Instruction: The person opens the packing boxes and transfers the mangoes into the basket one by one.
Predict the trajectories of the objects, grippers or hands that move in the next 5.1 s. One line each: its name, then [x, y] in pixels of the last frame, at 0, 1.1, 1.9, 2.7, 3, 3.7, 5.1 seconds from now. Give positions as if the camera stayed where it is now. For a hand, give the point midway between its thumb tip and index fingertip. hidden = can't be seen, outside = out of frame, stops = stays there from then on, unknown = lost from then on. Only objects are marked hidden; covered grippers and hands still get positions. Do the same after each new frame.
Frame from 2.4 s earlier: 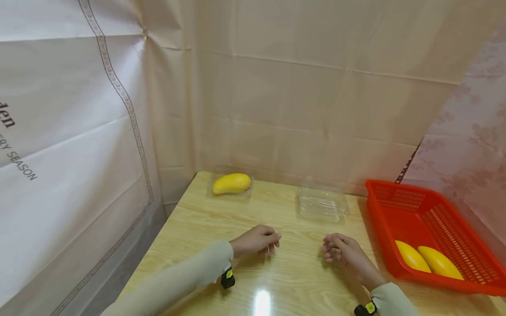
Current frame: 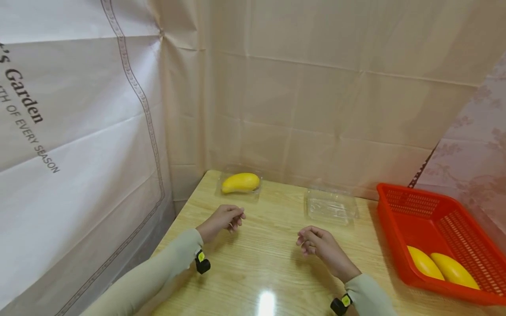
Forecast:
clear plastic clamshell box: [240, 184] [240, 184] [240, 184] [241, 183] [241, 183] [241, 184] [250, 195]
yellow mango: [240, 183] [240, 183] [240, 183] [241, 182] [241, 182] [242, 183] [249, 194]
left hand: [245, 214] [220, 197] [216, 188] [218, 185] [221, 186] [222, 188] [228, 204]
right hand: [300, 232] [276, 212] [264, 201] [257, 193] [256, 193] [257, 194] [270, 204]

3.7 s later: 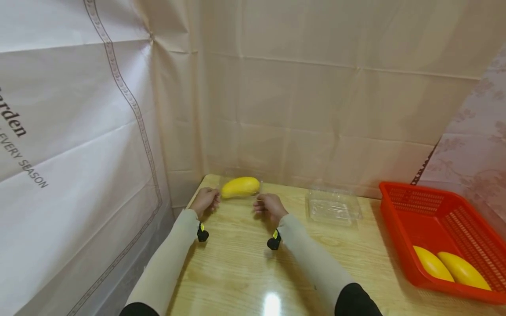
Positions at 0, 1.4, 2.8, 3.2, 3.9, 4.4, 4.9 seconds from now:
clear plastic clamshell box: [240, 188] [249, 199] [269, 227] [275, 236] [277, 245] stops
yellow mango: [240, 187] [249, 198] [268, 226] [275, 234] [277, 243] stops
left hand: [220, 193] [227, 209] [245, 242] [250, 252] [252, 260] [251, 261] [249, 258]
right hand: [257, 198] [270, 207] [296, 243] [305, 255] [307, 267] [308, 268] [314, 273]

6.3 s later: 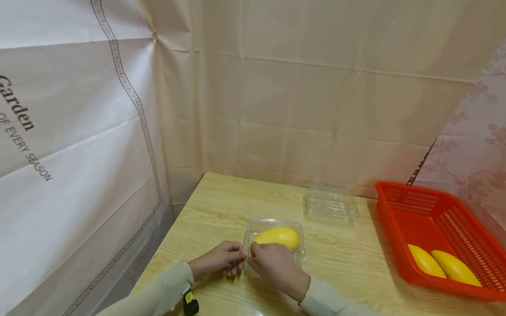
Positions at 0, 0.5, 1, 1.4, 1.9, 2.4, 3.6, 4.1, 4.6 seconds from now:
right hand: [254, 258] [255, 255] [259, 257] [278, 258] [282, 259] [284, 260] [293, 246] [298, 233] [304, 222]

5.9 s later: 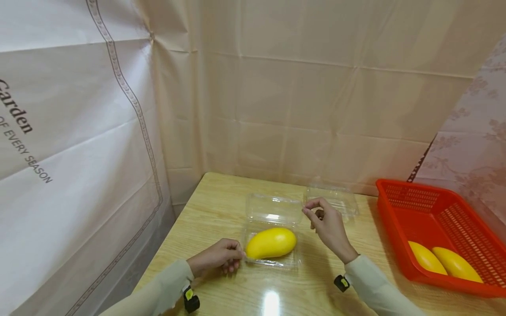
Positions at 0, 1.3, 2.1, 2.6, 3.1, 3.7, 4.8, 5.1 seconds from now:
right hand: [305, 209] [301, 214] [300, 214] [300, 215] [299, 218] [299, 219] [300, 226] [299, 225]

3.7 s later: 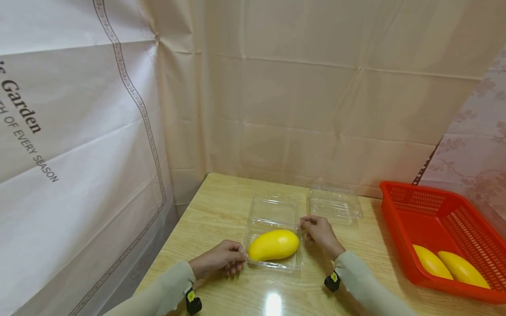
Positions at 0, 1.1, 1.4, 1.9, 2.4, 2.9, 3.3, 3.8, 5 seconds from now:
right hand: [302, 221] [303, 228] [302, 227] [293, 225] [282, 234] [279, 243] [278, 243] [277, 245] [276, 247]

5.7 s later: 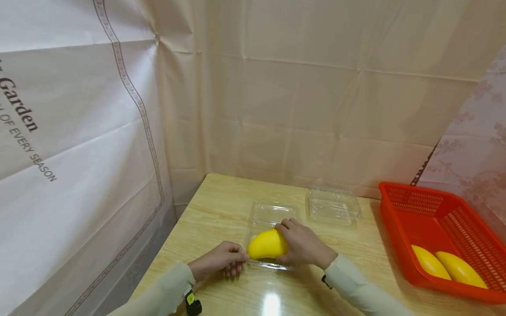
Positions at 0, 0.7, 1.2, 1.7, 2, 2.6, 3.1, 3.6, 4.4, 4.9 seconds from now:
yellow mango: [272, 244] [272, 238] [275, 235] [281, 233] [285, 231] [291, 228] [300, 224] [306, 222] [321, 218] [329, 215]
right hand: [277, 244] [279, 239] [282, 236] [288, 234] [292, 233] [299, 230] [307, 226] [314, 224] [328, 221] [337, 218]

